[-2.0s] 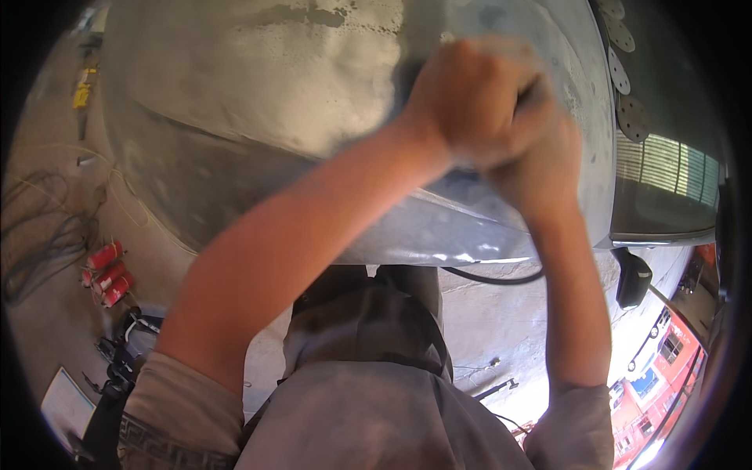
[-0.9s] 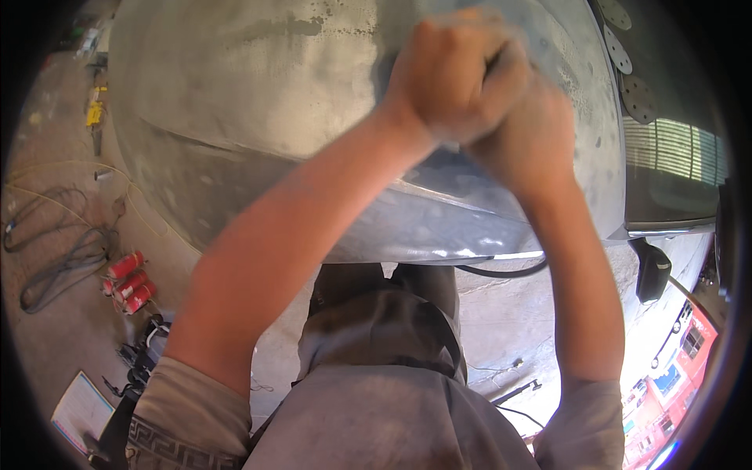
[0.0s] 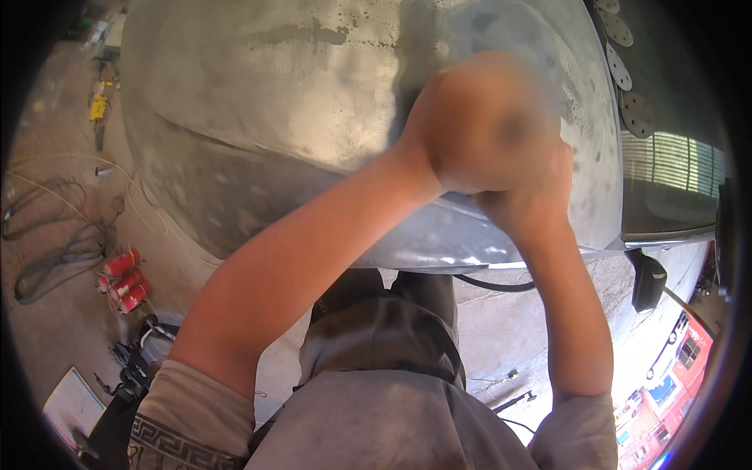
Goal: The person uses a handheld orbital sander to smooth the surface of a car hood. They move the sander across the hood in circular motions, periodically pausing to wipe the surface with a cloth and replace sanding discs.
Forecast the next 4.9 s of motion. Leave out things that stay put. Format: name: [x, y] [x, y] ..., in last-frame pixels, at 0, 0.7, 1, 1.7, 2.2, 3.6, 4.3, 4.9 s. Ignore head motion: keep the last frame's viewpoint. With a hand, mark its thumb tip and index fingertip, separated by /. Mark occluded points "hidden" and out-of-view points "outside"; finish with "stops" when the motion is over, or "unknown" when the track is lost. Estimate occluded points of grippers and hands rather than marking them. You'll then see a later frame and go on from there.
blue pneumatic orbital sander: [499, 147] [469, 146] [488, 162] [502, 88] [508, 92] outside [508, 34] [499, 33]
dark air hose: [499, 287] [494, 283] [497, 283] [549, 255] [542, 243] [562, 219] [558, 220] [554, 213]
left hand: [533, 108]/[527, 113] [505, 100]/[500, 104] [527, 132]/[518, 129] [546, 37]/[535, 44] [547, 43]/[537, 42] outside outside outside
right hand: [473, 133]/[486, 115] [450, 137]/[459, 123] [467, 161]/[480, 148] [496, 76]/[505, 68] [494, 80]/[503, 67] outside [495, 17]/[510, 3] [487, 10]/[500, 4]

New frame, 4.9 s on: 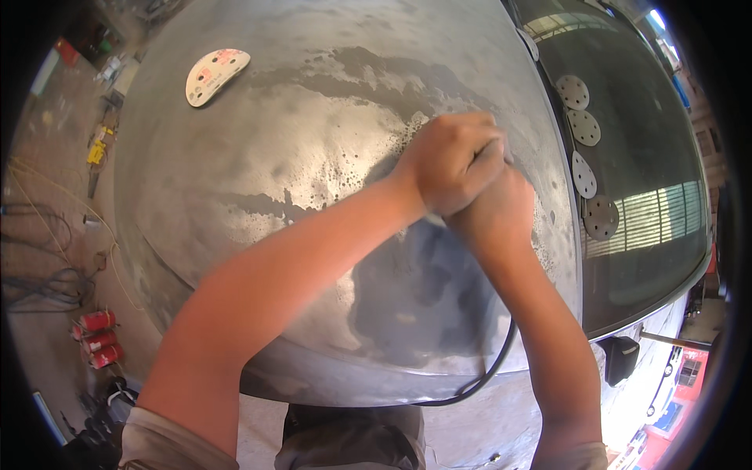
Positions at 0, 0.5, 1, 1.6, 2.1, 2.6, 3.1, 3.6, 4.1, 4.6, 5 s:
blue pneumatic orbital sander: [461, 194] [462, 202] [462, 254] [469, 205] [468, 174] [468, 173] [491, 145] [476, 186] [508, 183] [502, 206] [500, 192]
dark air hose: [493, 370] [494, 371] [481, 378] [497, 365] [497, 366] [481, 373] [485, 361] [475, 379] [482, 378] [480, 388] [477, 386]
left hand: [501, 131]/[496, 138] [504, 156]/[503, 154] [498, 221]/[488, 215] [517, 176]/[502, 175] [359, 230]/[346, 178] [234, 264]/[219, 227] stops
right hand: [454, 163]/[467, 153] [461, 187]/[471, 171] [450, 245]/[465, 224] [467, 209]/[478, 186] [466, 155]/[487, 142] [466, 147]/[489, 136] [479, 131]/[504, 123] [475, 157]/[497, 149] [500, 175]/[526, 170] [498, 183]/[522, 175] [486, 190]/[511, 180]

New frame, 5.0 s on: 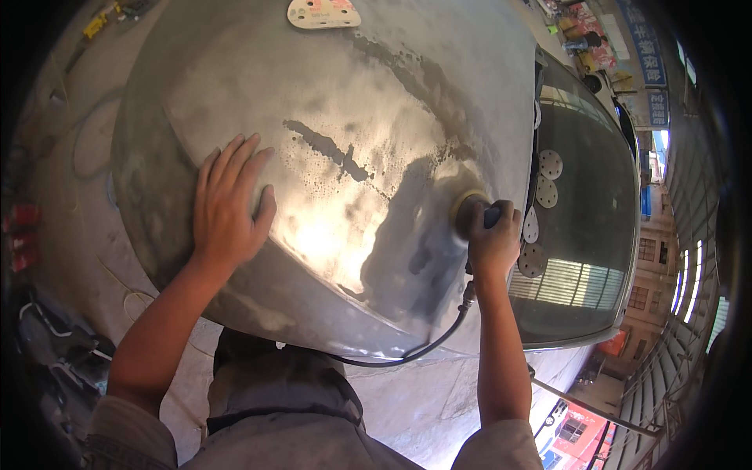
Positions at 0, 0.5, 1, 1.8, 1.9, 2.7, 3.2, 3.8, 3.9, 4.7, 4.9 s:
blue pneumatic orbital sander: [478, 215] [444, 233] [455, 218] [460, 209] [441, 235] [454, 230] [442, 237] [448, 230] [446, 232] [431, 271] [437, 289]
dark air hose: [423, 351] [410, 364] [411, 358] [408, 354] [401, 366] [408, 362] [401, 367] [406, 362] [406, 363] [387, 388] [391, 406]
right hand: [471, 210]/[488, 211] [445, 218]/[464, 215] [453, 207]/[473, 204] [453, 202]/[472, 199] [445, 222]/[465, 217] [447, 227]/[467, 223] [443, 228]/[462, 225] [443, 225]/[463, 223] [444, 224]/[464, 223] [429, 266]/[447, 261] [432, 281]/[450, 276]

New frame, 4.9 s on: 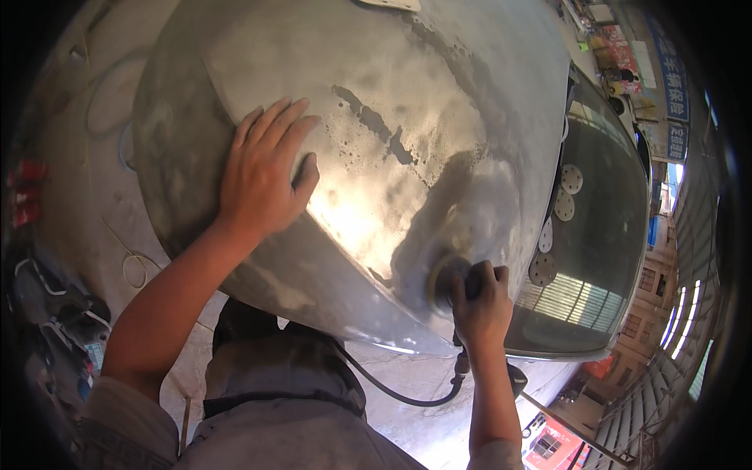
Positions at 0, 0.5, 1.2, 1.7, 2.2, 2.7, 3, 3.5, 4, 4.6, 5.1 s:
blue pneumatic orbital sander: [458, 283] [453, 285] [485, 261] [483, 267] [430, 291] [464, 253] [460, 257] [479, 258] [473, 269] [456, 291] [469, 265]
dark air hose: [399, 397] [397, 394] [418, 372] [451, 377] [429, 373] [435, 373] [439, 374] [445, 374] stops
left hand: [302, 155]/[311, 117] [301, 154]/[311, 116] [293, 151]/[302, 115] [506, 269]/[508, 237] [453, 282]/[446, 268] [490, 237]/[480, 233] [486, 237]/[478, 236] [507, 247]/[500, 246] [512, 251]/[506, 255] [500, 265]/[495, 266] [511, 247]/[508, 250]
right hand: [455, 275]/[472, 271] [449, 279]/[467, 273] [484, 253]/[498, 253] [462, 271]/[476, 257] [401, 301]/[402, 288] [451, 265]/[451, 255] [447, 269]/[452, 256] [462, 263]/[472, 251] [467, 268]/[480, 254] [451, 282]/[462, 272] [469, 261]/[479, 253]

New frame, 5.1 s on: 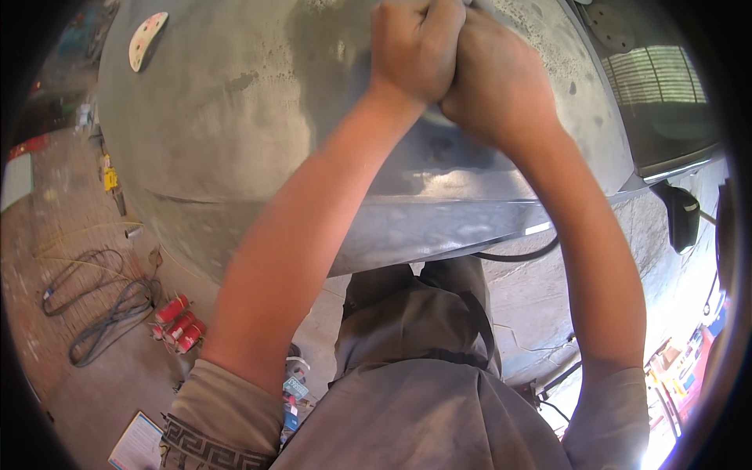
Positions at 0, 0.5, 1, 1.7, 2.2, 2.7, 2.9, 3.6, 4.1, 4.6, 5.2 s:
blue pneumatic orbital sander: [444, 82] [459, 59] [468, 78] [465, 67] [464, 47] [460, 71] [452, 110] [452, 110] [462, 52] [449, 76] [429, 15]
dark air hose: [523, 257] [537, 242] [538, 248] [536, 240] [539, 233] [529, 245] [521, 256] [515, 259] [540, 240] [496, 230] [447, 220]
left hand: [451, 10]/[474, 19] outside outside outside outside outside/[472, 1] [454, 24]/[484, 32] [441, 33]/[469, 35] outside [467, 47]/[410, 18] outside
right hand: [447, 78]/[446, 58] [455, 46]/[457, 20] [458, 49]/[468, 24] [456, 32]/outside [465, 28]/[467, 1] [466, 59]/[458, 33] [447, 82]/[451, 63] [448, 99]/[438, 71] [450, 30]/[450, 5] [408, 94]/[411, 30] [382, 18]/outside

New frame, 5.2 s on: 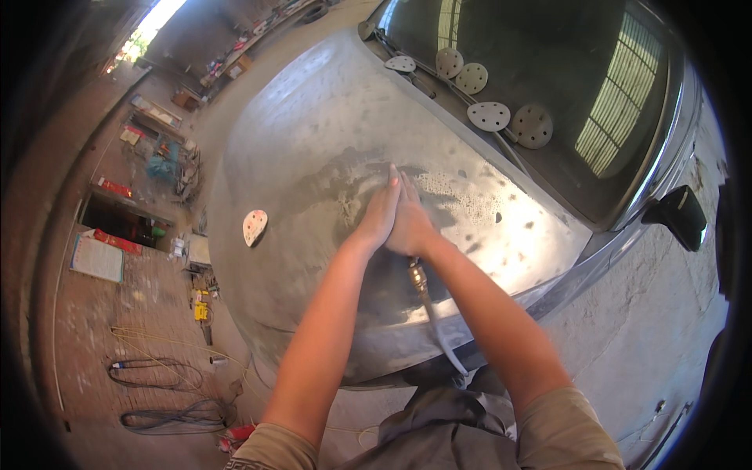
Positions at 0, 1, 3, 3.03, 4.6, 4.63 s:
blue pneumatic orbital sander: [397, 214] [372, 212] [377, 192] [374, 186] [382, 200] [379, 197]
dark air hose: [437, 335] [386, 341] [371, 307] [372, 306] [363, 322] [365, 321]
left hand: [393, 177]/[392, 181] [378, 212]/[357, 192] [382, 183]/[360, 172] [380, 181]/[358, 170] [386, 203]/[369, 187] [381, 199]/[362, 185]
right hand: [373, 225]/[383, 178] [404, 397]/[413, 389] [430, 345]/[441, 336] [431, 345]/[442, 336] [403, 336]/[403, 329] [408, 336]/[407, 329]

